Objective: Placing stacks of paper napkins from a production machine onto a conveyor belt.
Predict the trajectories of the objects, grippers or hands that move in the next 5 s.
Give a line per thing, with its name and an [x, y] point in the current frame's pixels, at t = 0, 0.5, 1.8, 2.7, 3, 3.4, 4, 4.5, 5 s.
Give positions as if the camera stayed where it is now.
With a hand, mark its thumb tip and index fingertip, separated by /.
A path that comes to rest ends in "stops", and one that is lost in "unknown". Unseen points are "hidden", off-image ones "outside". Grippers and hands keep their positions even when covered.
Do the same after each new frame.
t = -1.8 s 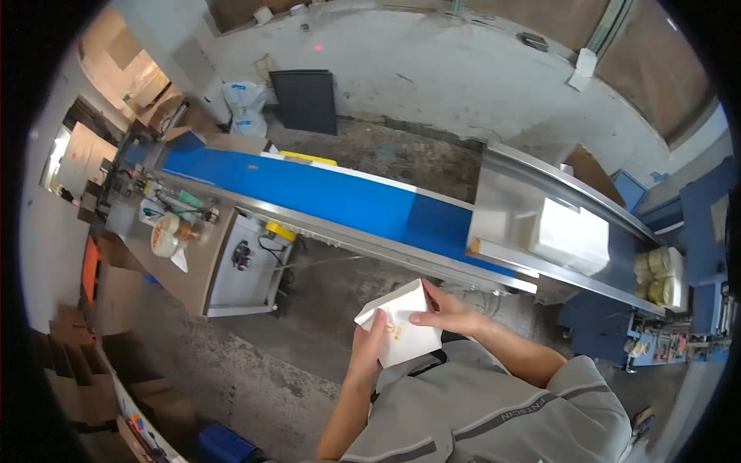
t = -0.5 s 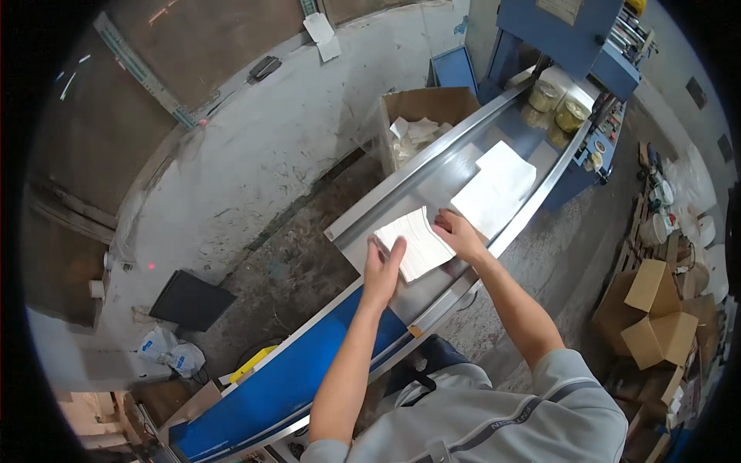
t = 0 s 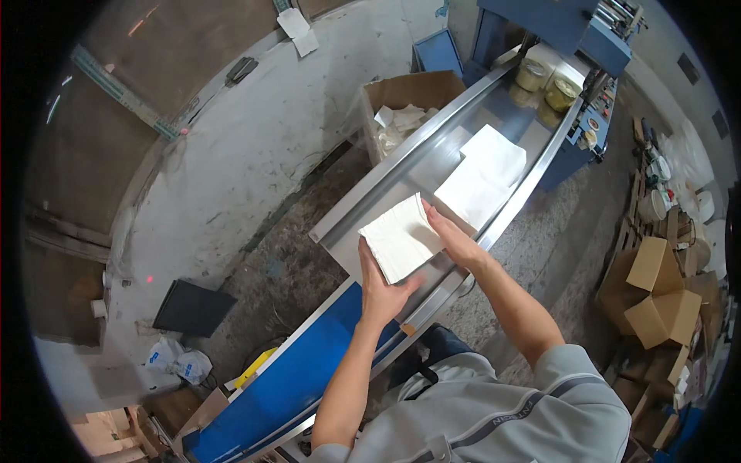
white napkin stack with gold logo: [401, 238] [403, 240] [370, 300] [312, 437] outside outside [201, 462] stops
left hand: [425, 278]/[368, 237] [376, 237]/[357, 225] [332, 305]/[347, 277] [316, 436]/[310, 415] outside outside outside outside outside
right hand: [433, 211]/[420, 204] [433, 194]/[413, 194] [385, 275]/[377, 249] [315, 418]/[307, 379] [291, 462]/[282, 431] outside/[233, 455] [201, 459]/[202, 444] [201, 454]/[203, 443] [209, 440]/[216, 439]

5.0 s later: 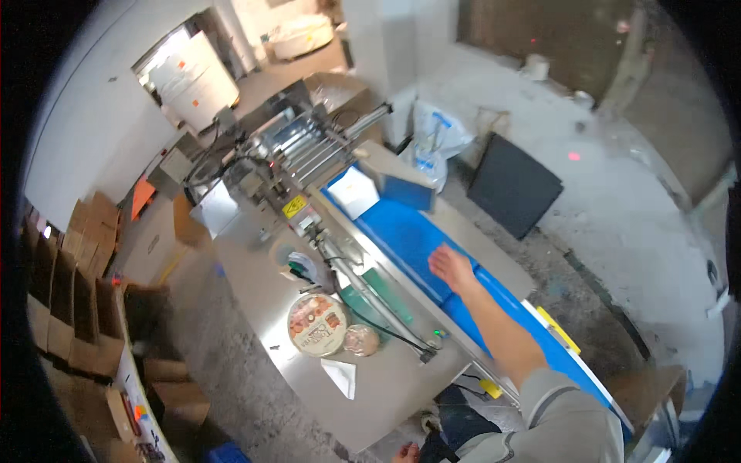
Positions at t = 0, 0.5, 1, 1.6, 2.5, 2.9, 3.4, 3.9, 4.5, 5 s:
white napkin stack: [656, 457] [656, 457] [656, 457] [655, 449] [661, 447] [667, 446] [661, 445] [669, 445] outside outside
left hand: [419, 445]/[417, 442] [512, 460]/[502, 461] [592, 462]/[585, 462] [645, 439]/[630, 432] [654, 446]/[649, 432] [659, 447]/[666, 431] [670, 424]/[658, 425] [666, 426]/[666, 424] [629, 456]/[625, 444] outside
right hand: [448, 244]/[440, 250] [618, 423]/[612, 419] unknown

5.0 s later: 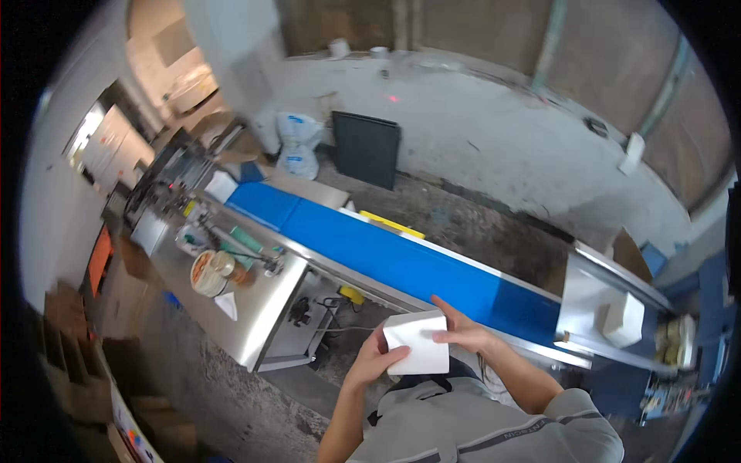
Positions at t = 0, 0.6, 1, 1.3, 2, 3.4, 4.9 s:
white napkin stack: [417, 343] [302, 216] [245, 187] [239, 194] stops
white napkin stack: [623, 319] [623, 319] [623, 319] [623, 319] [623, 319] [603, 300] [302, 205]
left hand: [412, 350]/[407, 323] [312, 327]/[307, 322] [322, 389]/[321, 392] [322, 375]/[326, 380] [319, 362]/[318, 362] [572, 292]/[563, 297] [300, 342]/[303, 341]
right hand: [437, 337]/[435, 301] [318, 212]/[320, 210] [253, 185]/[263, 186] [245, 193]/[258, 194] [314, 204]/[314, 206] [613, 301]/[609, 302] [310, 202]/[324, 197]

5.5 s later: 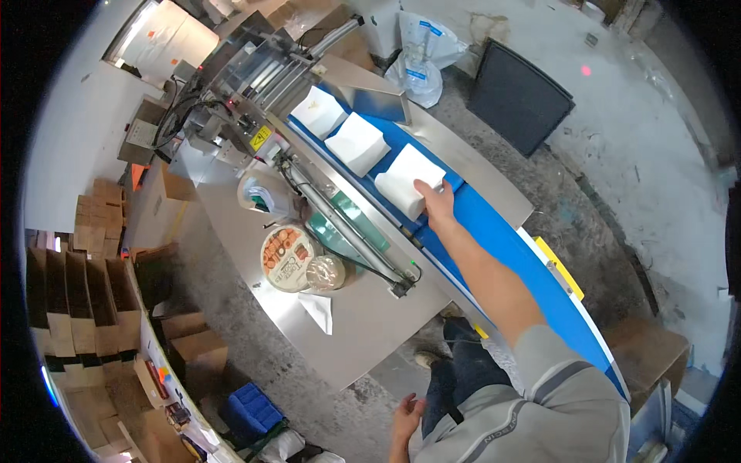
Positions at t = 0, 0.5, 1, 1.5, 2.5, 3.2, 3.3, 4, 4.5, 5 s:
left hand: [425, 400]/[418, 395] [420, 389]/[412, 382] [420, 389]/[413, 383] [423, 387]/[416, 380] [421, 391]/[415, 389] [422, 396]/[416, 394] [418, 407]/[413, 403] [470, 415]/[465, 411] [518, 454]/[518, 445] outside
right hand: [420, 182]/[442, 179] [418, 176]/[437, 174] [441, 166]/[453, 171] [402, 163]/[423, 146] [348, 134]/[367, 124] [357, 148]/[358, 131] [382, 156]/[382, 143] [518, 446]/[532, 429] outside outside

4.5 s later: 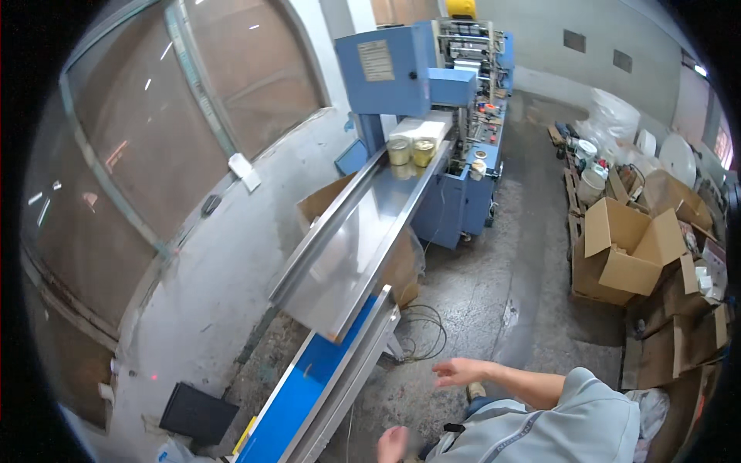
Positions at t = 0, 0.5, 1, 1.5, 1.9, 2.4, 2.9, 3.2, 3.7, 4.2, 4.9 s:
jar with yellow contents: [424, 152] [424, 152] [424, 152] [424, 152] [421, 154] [425, 137] [473, 146] [471, 146] [441, 149] [444, 152] [475, 155]
white napkin stack: hidden hidden hidden [426, 131] [426, 131] [426, 131] [426, 130] [424, 132] [416, 151] [377, 213] [377, 213]
left hand: [406, 430]/[403, 429] [478, 328]/[476, 337] [427, 178]/[427, 180] [386, 153]/[391, 162] [402, 175]/[401, 185] [405, 176]/[402, 181] [431, 134]/[415, 142] [429, 139]/[413, 144] [415, 165]/[410, 167] [350, 266]/[336, 270] [434, 130]/[418, 135]
right hand: [439, 386]/[437, 369] [505, 309]/[502, 303] [524, 252]/[527, 253] [487, 188]/[486, 189] [429, 155]/[415, 142] [435, 140]/[419, 125] [477, 138]/[470, 137] [475, 138]/[466, 138] [445, 131]/[433, 141] [446, 133]/[436, 143] [479, 142]/[469, 149]

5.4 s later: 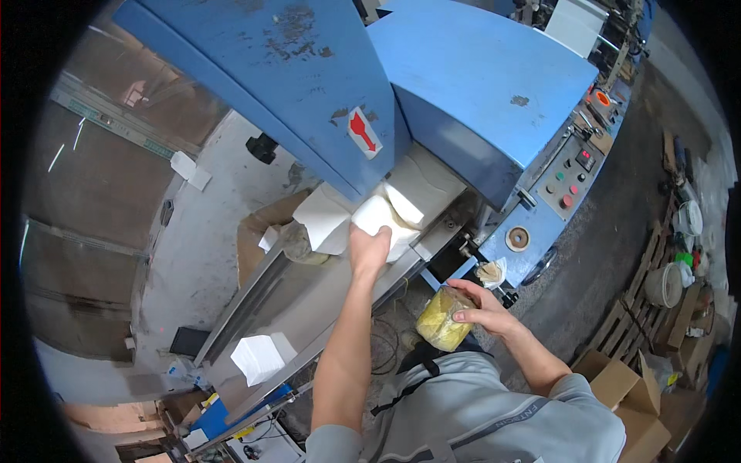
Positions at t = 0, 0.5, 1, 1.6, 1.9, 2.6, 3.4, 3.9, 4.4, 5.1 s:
jar with yellow contents: [447, 319] [413, 310] [361, 250] [381, 234] stops
jar with pale contents: [300, 242] [300, 242] [300, 242] [300, 242] [301, 248] [327, 299] [315, 300] [308, 303] [313, 300] [318, 300]
white napkin stack: [383, 223] [301, 313] [287, 330] [260, 355] [250, 365] stops
white napkin stack with gold logo: [323, 216] [323, 216] [323, 216] [323, 216] [323, 216] [330, 223] [293, 251] [254, 329] stops
loose white napkin stack: hidden hidden hidden hidden hidden hidden [352, 200] [352, 200] [338, 236] [351, 207]
left hand: [387, 226]/[374, 220] [291, 335]/[291, 321] [339, 317]/[332, 315] [298, 352]/[295, 351] [279, 356]/[272, 346] [328, 195]/[303, 200] [287, 252]/[291, 242] [240, 335]/[232, 329] [313, 225]/[304, 224] [327, 209]/[329, 213]
right hand: [459, 319]/[452, 285] [417, 318]/[417, 271] [358, 267]/[354, 226] [312, 293]/[304, 268] [313, 261]/[284, 238] [316, 324]/[301, 293] [320, 247]/[328, 232] [313, 294]/[316, 269] [323, 327]/[304, 294] [323, 327]/[305, 295]

